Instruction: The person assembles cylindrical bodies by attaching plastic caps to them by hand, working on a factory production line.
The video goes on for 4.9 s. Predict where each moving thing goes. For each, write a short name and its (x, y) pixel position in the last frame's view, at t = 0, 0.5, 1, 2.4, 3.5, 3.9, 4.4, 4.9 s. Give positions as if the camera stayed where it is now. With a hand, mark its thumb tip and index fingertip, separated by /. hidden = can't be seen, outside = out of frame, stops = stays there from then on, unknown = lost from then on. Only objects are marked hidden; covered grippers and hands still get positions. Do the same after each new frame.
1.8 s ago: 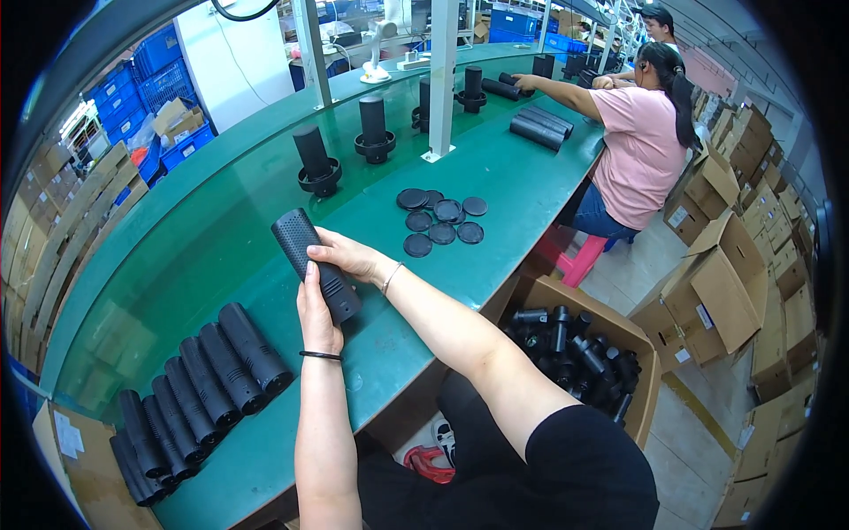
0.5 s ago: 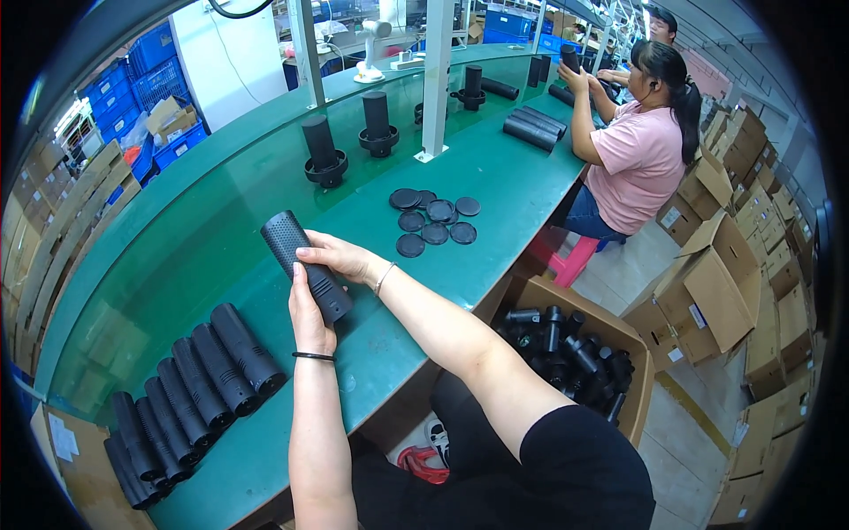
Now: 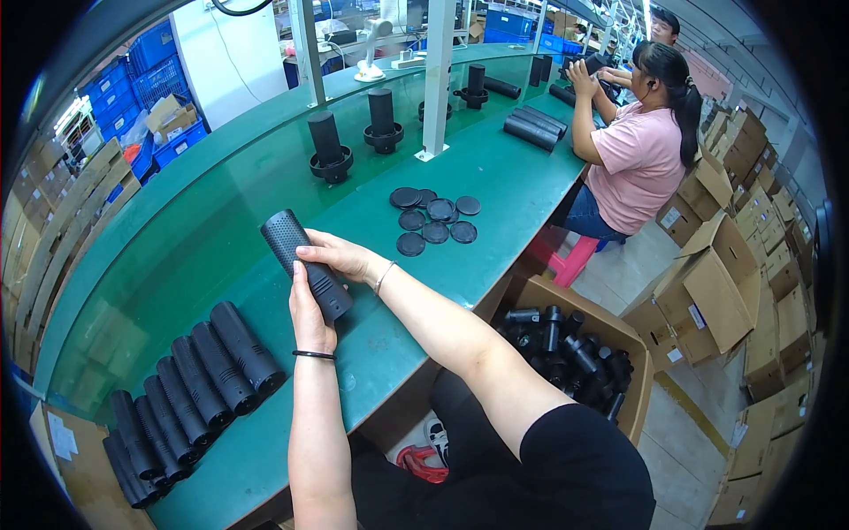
black plastic cylinder: (306, 266) (306, 267) (307, 267) (306, 268) (266, 269) (268, 266) (292, 211) (286, 168)
right hand: (298, 250)/(287, 239) (298, 250)/(286, 239) (298, 250)/(287, 238) (299, 252)/(287, 242) (295, 297)/(276, 271) (294, 303)/(275, 267) (295, 239)/(309, 209) (298, 182)/(303, 154)

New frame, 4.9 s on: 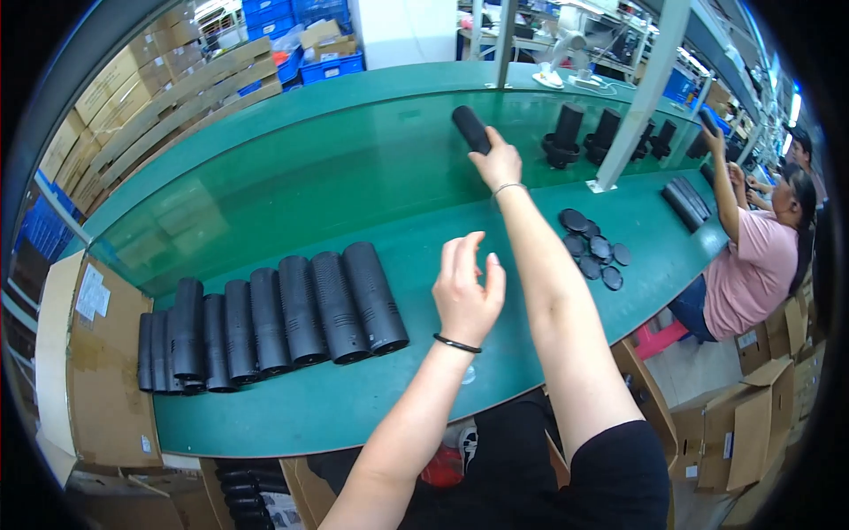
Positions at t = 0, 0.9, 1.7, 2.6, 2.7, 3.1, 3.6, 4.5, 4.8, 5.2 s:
black plastic cylinder: (476, 135) (513, 144) stops
black plastic cylinder: (375, 298) (375, 298) (397, 244) (433, 179) (430, 172) (467, 153) stops
black plastic cylinder: (338, 307) (338, 307) (338, 307) (338, 307) (338, 307) (338, 307) (338, 307) (443, 264) (400, 252) (388, 256)
left hand: (491, 257)/(483, 235) (511, 266)/(507, 247) (382, 227)/(394, 226) (434, 239)/(443, 240) (434, 240)/(443, 242) (474, 243)/(473, 244) (421, 274)/(424, 265) (433, 228)/(432, 225) (383, 225)/(391, 225) (368, 229)/(379, 227)
right hand: (476, 154)/(491, 129) (385, 304)/(401, 244) (433, 275)/(425, 229) (450, 194)/(459, 181) (445, 183)/(451, 176) (457, 170)/(467, 143) (421, 252)/(362, 239) (471, 257)/(463, 226) (441, 296)/(443, 237) (433, 301)/(438, 258)

